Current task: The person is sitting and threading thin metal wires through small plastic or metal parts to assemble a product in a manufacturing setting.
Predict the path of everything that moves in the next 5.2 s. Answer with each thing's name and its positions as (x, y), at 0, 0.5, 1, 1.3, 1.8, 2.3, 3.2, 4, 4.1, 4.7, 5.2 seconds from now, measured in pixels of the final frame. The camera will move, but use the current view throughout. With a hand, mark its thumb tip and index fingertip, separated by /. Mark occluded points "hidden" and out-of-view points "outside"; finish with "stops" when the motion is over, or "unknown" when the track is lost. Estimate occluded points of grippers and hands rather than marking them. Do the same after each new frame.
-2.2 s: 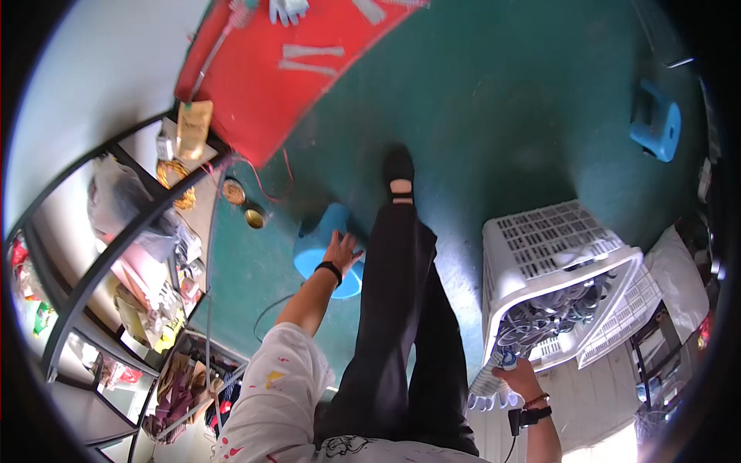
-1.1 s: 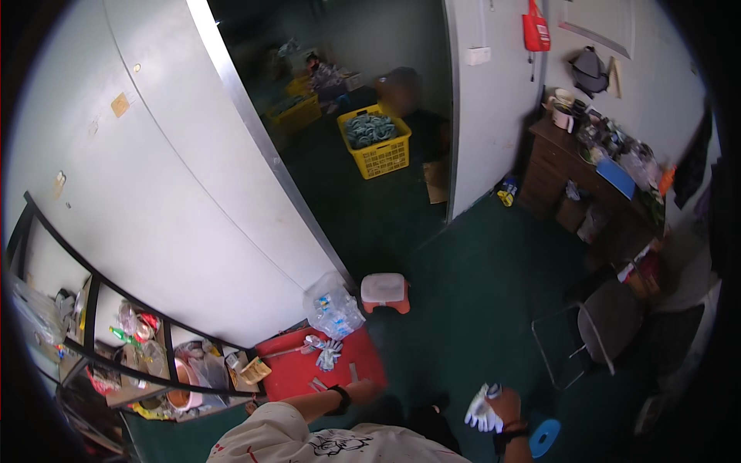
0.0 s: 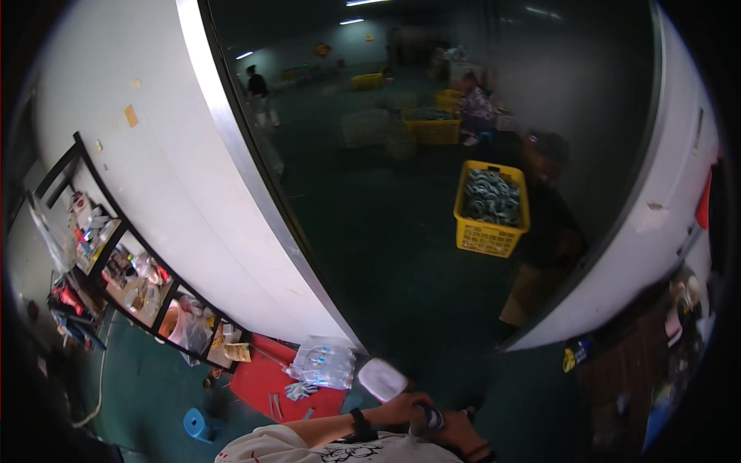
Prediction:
white knit work glove with blue cuff: (433, 418) (494, 357) (492, 332) (485, 311) (463, 290) (464, 243) (468, 242) (465, 249) (466, 248) (461, 241) (462, 233)
white knit work glove with blue cuff: hidden (484, 368) (479, 343) (470, 322) (450, 288) (456, 254) (463, 253) (461, 267) (460, 267) (458, 262) (441, 255)
left hand: (421, 413)/(430, 405) (482, 360)/(481, 355) (480, 338)/(476, 335) (464, 317)/(458, 317) (457, 289)/(450, 285) (454, 251)/(444, 252) (460, 256)/(458, 249) (453, 276)/(456, 269) (449, 280)/(451, 270) (457, 269)/(454, 258) (440, 258)/(437, 252)
right hand: (421, 431)/(429, 419) (495, 361)/(490, 356) (494, 337)/(488, 332) (487, 315)/(480, 311) (469, 294)/(461, 287) (469, 246)/(462, 243) (473, 245)/(465, 243) (470, 252)/(462, 250) (472, 252)/(465, 250) (464, 245)/(460, 242) (465, 238)/(461, 236)

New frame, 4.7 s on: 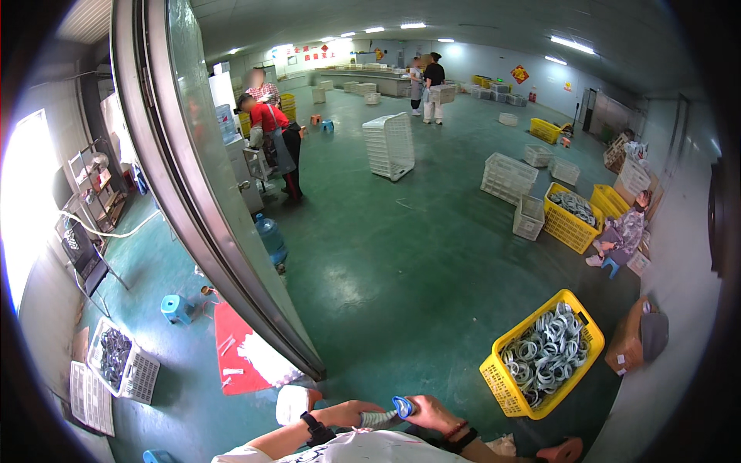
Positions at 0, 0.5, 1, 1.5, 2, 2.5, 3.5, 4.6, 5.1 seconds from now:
white knit work glove with blue cuff: (403, 407) (421, 400) (420, 397) (423, 413) (442, 397) (426, 372) (400, 366) (392, 371) (401, 374)
white knit work glove with blue cuff: (377, 419) (365, 400) (377, 389) (385, 399) (400, 396) (412, 393) (356, 371) (357, 371) (368, 384)
left hand: (370, 422)/(384, 410) (358, 402)/(369, 393) (355, 383)/(367, 377) (359, 396)/(374, 388) (378, 410)/(393, 394) (385, 393)/(387, 367) (347, 361)/(347, 354) (350, 377)/(348, 360) (359, 400)/(364, 390)
right hand: (400, 414)/(403, 406) (416, 407)/(418, 400) (411, 396)/(413, 382) (412, 397)/(405, 376) (428, 378)/(433, 375) (421, 371)/(424, 362) (381, 359)/(383, 354) (372, 366)/(380, 360) (385, 366)/(393, 360)

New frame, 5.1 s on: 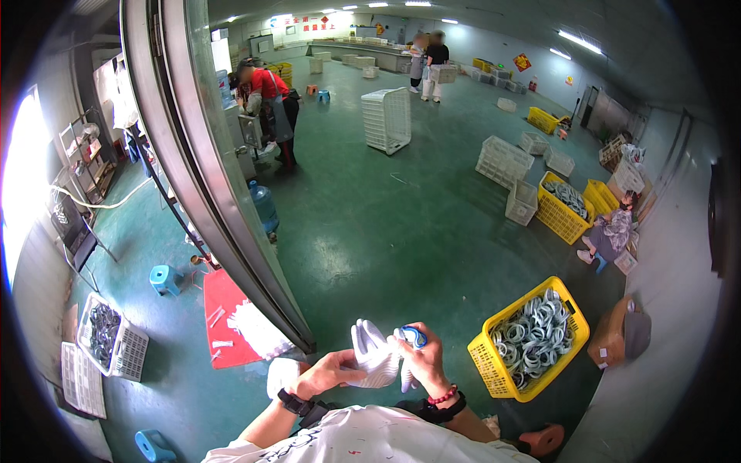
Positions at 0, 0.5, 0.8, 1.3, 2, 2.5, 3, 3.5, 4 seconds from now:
white knit work glove with blue cuff: (410, 347) (390, 345) (401, 342) (395, 336) (349, 351) (366, 346) (378, 343) (369, 342) (363, 340)
white knit work glove with blue cuff: (375, 358) (359, 351) (359, 349) (336, 367) (336, 394) (344, 395) (359, 392) stops
left hand: (366, 374)/(369, 363) (353, 365)/(353, 353) (336, 350)/(337, 345) (323, 355)/(335, 346) (353, 367)/(351, 352) (361, 369)/(359, 357) (378, 368)/(374, 355) (376, 368)/(379, 358) (370, 371)/(372, 356)
right hand: (394, 339)/(401, 333) (378, 347)/(380, 337) (385, 341)/(388, 333) (381, 332)/(381, 326) (356, 349)/(361, 325) (372, 354)/(385, 363) (383, 364)/(398, 363) (387, 362)/(390, 348) (383, 368)/(387, 364)

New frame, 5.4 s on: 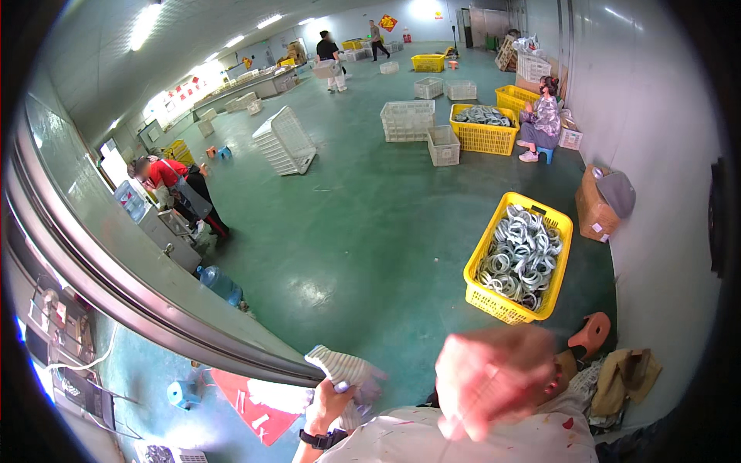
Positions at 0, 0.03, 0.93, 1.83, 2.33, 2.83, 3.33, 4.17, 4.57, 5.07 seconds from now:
white knit work glove with blue cuff: (345, 369) (345, 369) (352, 363) (349, 364) (349, 365) (347, 365) (345, 367) (352, 362) (344, 349) (344, 349)
white knit work glove with blue cuff: (350, 413) (349, 414) (355, 406) (354, 408) (353, 410) (354, 412) (354, 411) (358, 409) (363, 391) (365, 393)
left hand: (352, 389)/(351, 376) (352, 389)/(351, 376) (359, 382)/(357, 370) (360, 383)/(357, 368) (360, 383)/(355, 371) (358, 382)/(354, 371) (356, 386)/(352, 376) (363, 382)/(360, 368) (362, 370)/(358, 355) (363, 367)/(358, 358)
right hand: (437, 389)/(430, 380) (458, 425)/(444, 411) outside outside outside (464, 398)/(364, 403) (537, 300)/(510, 322) (534, 318)/(515, 349) (375, 350)/(376, 348) (365, 362)/(363, 362)

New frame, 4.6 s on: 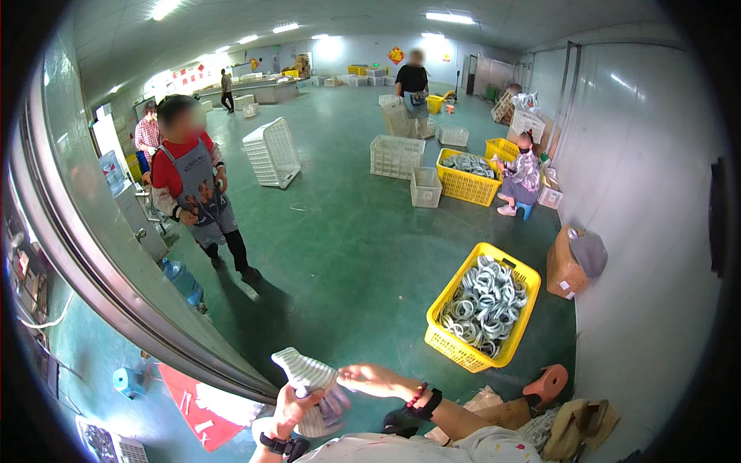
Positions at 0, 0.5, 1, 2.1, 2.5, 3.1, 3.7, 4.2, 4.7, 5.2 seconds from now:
white knit work glove with blue cuff: (307, 373) (306, 372) (300, 381) (303, 390) (303, 391) (300, 387) (303, 390) (305, 388) (308, 386) (300, 384)
white knit work glove with blue cuff: (321, 416) (323, 417) (316, 422) (318, 432) (313, 434) (314, 432) stops
left hand: (322, 395)/(319, 380) (323, 393)/(318, 383) (314, 400)/(310, 392) (318, 413)/(313, 401) (324, 414)/(317, 400) (319, 410)/(315, 401) (321, 412)/(314, 400) (324, 410)/(315, 398) (326, 408)/(319, 395) (315, 411)/(313, 394)
right hand: (338, 378)/(337, 376) (326, 388)/(323, 387) (325, 398)/(327, 395) (314, 414)/(314, 401) (322, 414)/(334, 416) (325, 410)/(333, 414) (326, 413)/(324, 405) (327, 410)/(323, 404) (330, 408)/(325, 400) (320, 408)/(314, 397)

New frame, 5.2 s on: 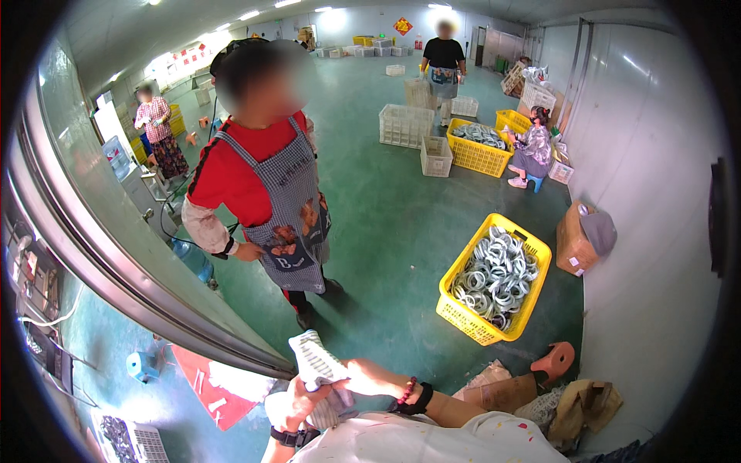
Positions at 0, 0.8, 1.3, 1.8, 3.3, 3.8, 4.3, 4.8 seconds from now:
white knit work glove with blue cuff: (316, 361) (314, 370) (311, 370) (315, 368) (257, 411) outside outside outside
white knit work glove with blue cuff: (332, 406) (326, 415) (323, 414) (327, 413) (284, 449) outside outside outside
left hand: (332, 388)/(329, 371) (335, 392)/(329, 376) (328, 393)/(323, 378) (329, 392)/(325, 378) (272, 431)/(267, 423) outside outside outside
right hand: (336, 385)/(330, 373) (335, 398)/(333, 385) (329, 399)/(328, 387) (335, 393)/(333, 383) (271, 419)/(273, 414) (262, 437)/(261, 435) outside/(211, 462) outside/(142, 460)

